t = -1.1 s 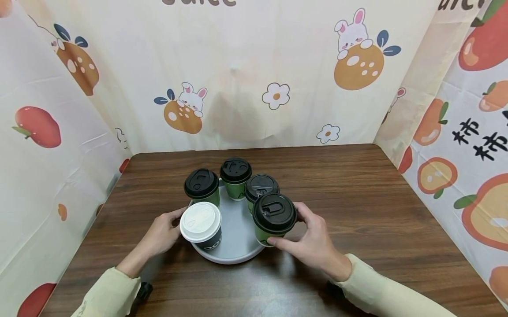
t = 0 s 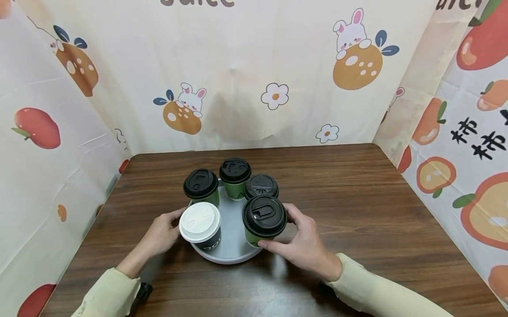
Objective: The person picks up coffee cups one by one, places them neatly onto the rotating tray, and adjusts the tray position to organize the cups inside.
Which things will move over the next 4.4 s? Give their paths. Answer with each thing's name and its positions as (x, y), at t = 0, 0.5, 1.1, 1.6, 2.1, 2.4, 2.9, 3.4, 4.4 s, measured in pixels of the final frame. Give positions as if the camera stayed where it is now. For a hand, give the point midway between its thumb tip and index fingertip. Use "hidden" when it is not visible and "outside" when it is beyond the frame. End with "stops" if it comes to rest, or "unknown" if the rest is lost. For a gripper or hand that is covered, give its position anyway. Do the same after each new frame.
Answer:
green coffee cup with black lid: (264, 222) (260, 223) (256, 225) (252, 226) (247, 225) stops
right hand: (265, 228) (261, 229) (257, 231) (253, 233) (249, 231) (247, 230) (246, 232) (245, 233) (249, 234)

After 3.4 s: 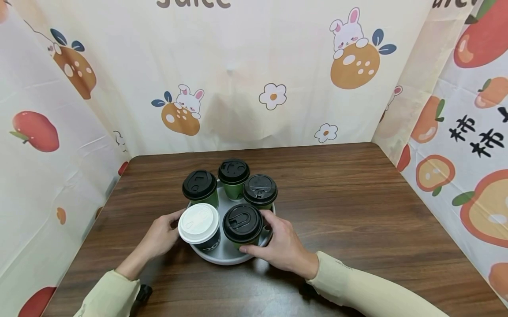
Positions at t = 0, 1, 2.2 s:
right hand: (244, 233) (248, 235) (273, 228)

